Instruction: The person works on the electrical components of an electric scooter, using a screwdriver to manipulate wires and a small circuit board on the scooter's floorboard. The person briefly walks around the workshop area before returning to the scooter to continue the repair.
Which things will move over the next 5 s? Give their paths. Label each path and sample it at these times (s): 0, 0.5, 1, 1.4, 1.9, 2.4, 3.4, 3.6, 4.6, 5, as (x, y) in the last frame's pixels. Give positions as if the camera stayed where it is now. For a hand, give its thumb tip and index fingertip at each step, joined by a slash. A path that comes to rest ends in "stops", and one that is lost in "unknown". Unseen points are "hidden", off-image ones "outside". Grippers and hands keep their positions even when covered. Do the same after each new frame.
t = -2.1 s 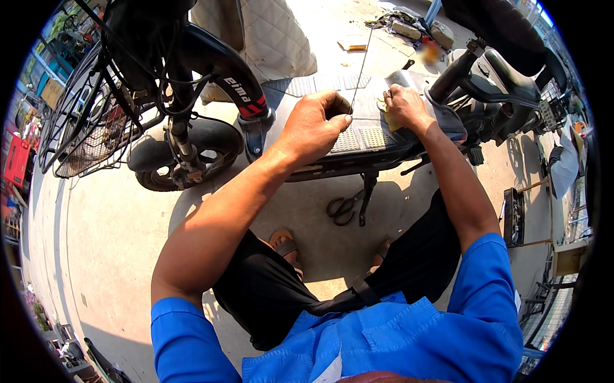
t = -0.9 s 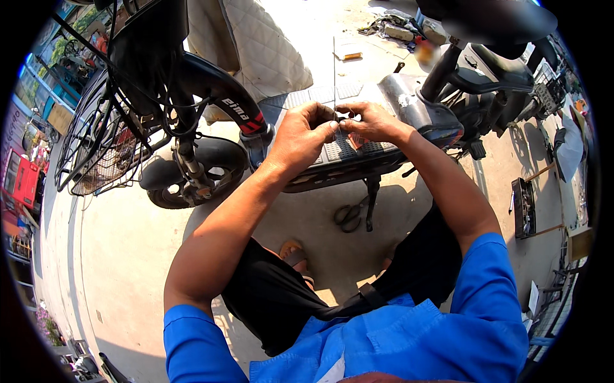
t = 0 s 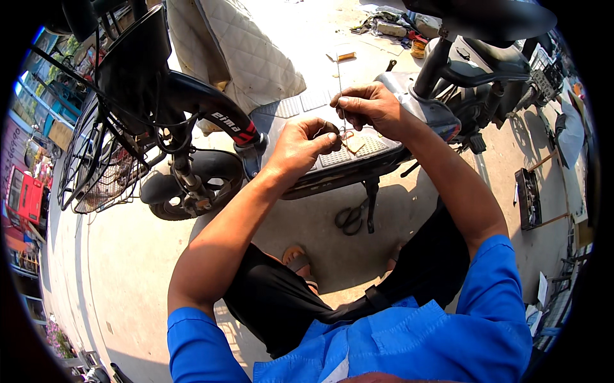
thin metal rod: (341, 91) (392, 149) (362, 86) (401, 73) (395, 77) (393, 77) (374, 88) (392, 81) (376, 86) (383, 82)
left hand: (336, 136)/(339, 133) (316, 108)/(321, 116) (324, 110)/(326, 122) (333, 118)/(332, 129) (338, 124)/(336, 132) stops
right hand: (343, 102)/(335, 106) (364, 136)/(357, 144) (357, 95)/(344, 95) (388, 92)/(392, 94) (384, 97)/(386, 98) (383, 97)/(387, 97) (375, 101)/(380, 99) (381, 97)/(388, 96) (375, 103)/(379, 102) (382, 99)/(386, 96)

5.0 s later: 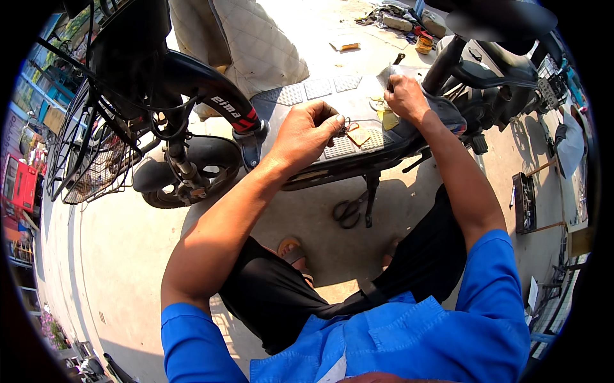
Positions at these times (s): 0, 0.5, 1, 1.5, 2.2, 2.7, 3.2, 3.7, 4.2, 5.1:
thin metal rod: (390, 76) (379, 82) (391, 75) (401, 72) (402, 72) (400, 73) (377, 82) (391, 78) stops

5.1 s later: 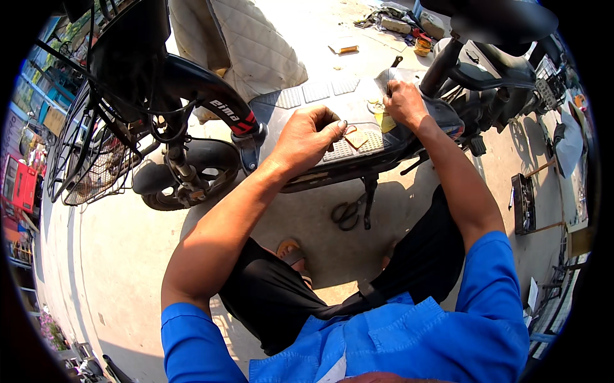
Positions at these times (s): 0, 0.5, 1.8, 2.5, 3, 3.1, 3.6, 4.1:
thin metal rod: (388, 81) (388, 79) (376, 98) (373, 146) (351, 127) (349, 124) (305, 102) (341, 104)
left hand: (344, 125)/(340, 131) (343, 124)/(340, 131) (338, 125)/(336, 130) (326, 100)/(324, 100) (323, 101)/(324, 106) (325, 101)/(325, 107) (333, 115)/(334, 119) (341, 119)/(339, 122)
right hand: (384, 97)/(388, 93) (386, 93)/(390, 92) (377, 99)/(376, 101) (366, 140)/(365, 138) (364, 142)/(358, 143) (356, 134)/(355, 137) (351, 100)/(349, 105) (347, 94)/(345, 97)

